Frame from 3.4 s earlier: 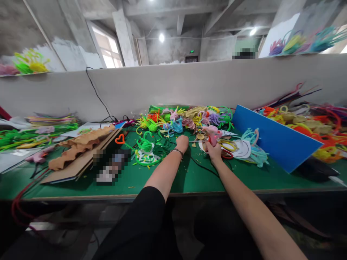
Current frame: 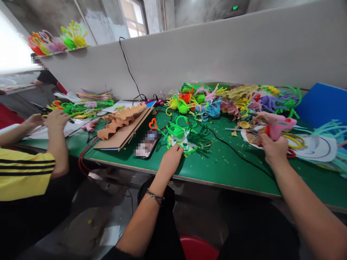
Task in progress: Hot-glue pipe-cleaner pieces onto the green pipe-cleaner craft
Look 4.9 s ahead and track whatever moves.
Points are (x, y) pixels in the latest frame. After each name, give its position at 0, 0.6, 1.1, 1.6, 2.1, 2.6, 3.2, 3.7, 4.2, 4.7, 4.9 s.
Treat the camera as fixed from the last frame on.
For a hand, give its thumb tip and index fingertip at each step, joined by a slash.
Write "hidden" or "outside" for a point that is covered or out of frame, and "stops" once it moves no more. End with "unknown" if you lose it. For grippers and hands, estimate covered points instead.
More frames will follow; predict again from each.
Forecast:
pink hot glue gun: (275, 125) (279, 110) (251, 125) (239, 134) (241, 134) (240, 134) (240, 134) (240, 135) (242, 134) (258, 128) (264, 129)
small yellow pipe-cleaner piece: hidden (197, 149) (196, 136) (198, 139) (198, 140) (198, 140) (198, 140) (197, 140) (194, 138) hidden hidden
left hand: (179, 154)/(182, 153) (196, 150)/(198, 150) (196, 135)/(193, 133) (198, 139)/(196, 137) (198, 141)/(197, 136) (199, 142)/(195, 133) (198, 142)/(194, 132) (197, 141)/(193, 132) (192, 139)/(189, 132) (187, 143)/(188, 145) (191, 144)/(189, 147)
right hand: (257, 134)/(263, 137) (255, 119)/(263, 123) (233, 137)/(241, 143) (227, 144)/(238, 145) (230, 145)/(238, 148) (230, 145)/(238, 149) (231, 145)/(238, 149) (229, 145)/(237, 147) (233, 144)/(242, 146) (245, 139)/(255, 144) (249, 139)/(261, 145)

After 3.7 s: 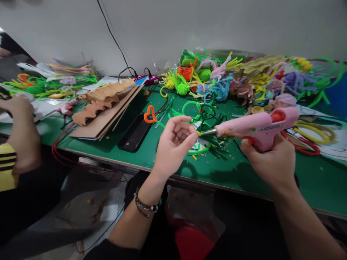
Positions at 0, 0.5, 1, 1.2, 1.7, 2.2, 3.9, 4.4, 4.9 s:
pink hot glue gun: (262, 127) (264, 125) (293, 118) (303, 119) (307, 118) (327, 115) outside outside outside
left hand: (198, 135)/(192, 122) (190, 132)/(187, 121) (184, 134)/(185, 136) (188, 134)/(186, 138) (188, 135)/(187, 139) (182, 142)/(183, 143) (225, 105)/(221, 100) (224, 110)/(221, 106) (227, 108)/(222, 105)
right hand: (243, 141)/(253, 144) (247, 139)/(262, 143) (267, 132)/(282, 141) (273, 133)/(290, 142) (275, 134)/(290, 143) (285, 131)/(299, 139) (326, 122)/(327, 132) (334, 121)/(334, 132) (328, 119)/(326, 131)

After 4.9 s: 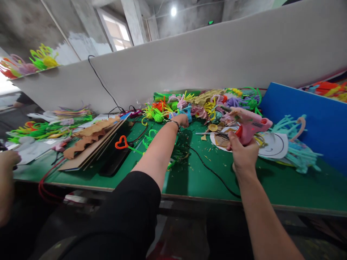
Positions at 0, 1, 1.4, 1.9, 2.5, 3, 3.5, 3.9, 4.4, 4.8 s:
pink hot glue gun: (248, 124) (242, 125) (240, 124) (238, 125) (239, 125) (238, 125) (237, 125) (232, 127) (204, 133) (195, 142)
right hand: (227, 130)/(234, 138) (223, 132)/(230, 138) (221, 132)/(229, 138) (220, 132)/(228, 138) (220, 133)/(227, 138) (219, 133)/(226, 140) (218, 134)/(226, 139) (214, 135)/(223, 140) (190, 146)/(207, 142) (183, 152)/(194, 145)

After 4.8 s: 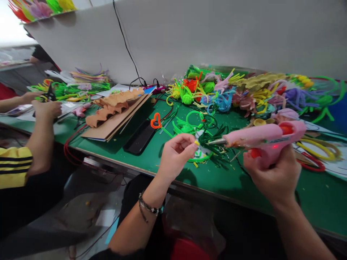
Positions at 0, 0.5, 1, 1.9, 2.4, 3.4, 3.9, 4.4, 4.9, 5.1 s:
pink hot glue gun: (268, 142) (261, 142) (261, 141) (267, 138) (271, 139) (281, 137) (287, 134) (285, 132) (279, 134) (278, 138)
small yellow pipe-cleaner piece: (197, 143) (200, 145) (199, 145) (190, 141) (182, 141) hidden hidden hidden hidden hidden
small yellow pipe-cleaner piece: (196, 165) (196, 165) (196, 165) (196, 165) (196, 165) (196, 165) hidden hidden hidden (207, 151)
left hand: (198, 145)/(195, 146) (202, 148)/(199, 150) (200, 147)/(198, 149) (189, 142)/(189, 145) (178, 145)/(176, 147) (175, 145)/(177, 145) (191, 167)/(193, 167) (193, 166)/(193, 165) (199, 167)/(199, 169) (206, 149)/(204, 152)
right hand: (244, 151)/(259, 144) (242, 152)/(257, 152) (242, 152)/(258, 153) (248, 149)/(261, 150) (252, 150)/(264, 150) (259, 148)/(272, 146) (265, 147)/(278, 147) (263, 146)/(279, 147) (259, 148)/(273, 150) (255, 151)/(267, 149)

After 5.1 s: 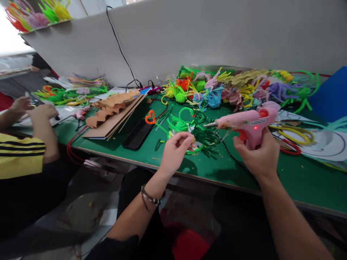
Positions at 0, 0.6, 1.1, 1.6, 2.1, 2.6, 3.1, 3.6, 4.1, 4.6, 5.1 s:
pink hot glue gun: (251, 124) (240, 126) (239, 127) (238, 128) (238, 127) (246, 126) (255, 125) stops
small yellow pipe-cleaner piece: (194, 139) (190, 132) (191, 133) (191, 133) (190, 132) (179, 128) hidden hidden hidden hidden hidden
left hand: (192, 138)/(192, 141) (187, 131)/(187, 133) (188, 132)/(189, 132) (188, 132)/(189, 132) (187, 132)/(188, 133) (176, 128)/(178, 129) (180, 138)/(180, 140) (181, 138)/(181, 140) (173, 136)/(180, 137) (172, 138)/(182, 138) (178, 144)/(182, 143)
right hand: (234, 137)/(245, 135) (227, 139)/(239, 138) (227, 139)/(234, 135) (228, 139)/(235, 136) (229, 139)/(236, 138) (236, 136)/(242, 127) (244, 137)/(250, 130) stops

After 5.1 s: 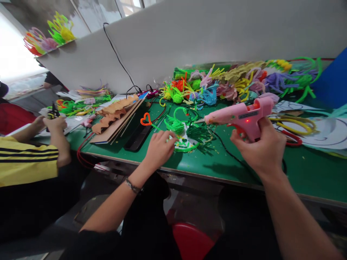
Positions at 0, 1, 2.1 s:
pink hot glue gun: (245, 118) (272, 109) (267, 110)
green pipe-cleaner craft with orange heart: (183, 133) (184, 134) (189, 136)
left hand: (174, 143)/(178, 141) (167, 151)/(170, 150) (172, 131)/(171, 126)
right hand: (234, 130)/(241, 123) (250, 126)/(264, 125) (247, 124)/(260, 125)

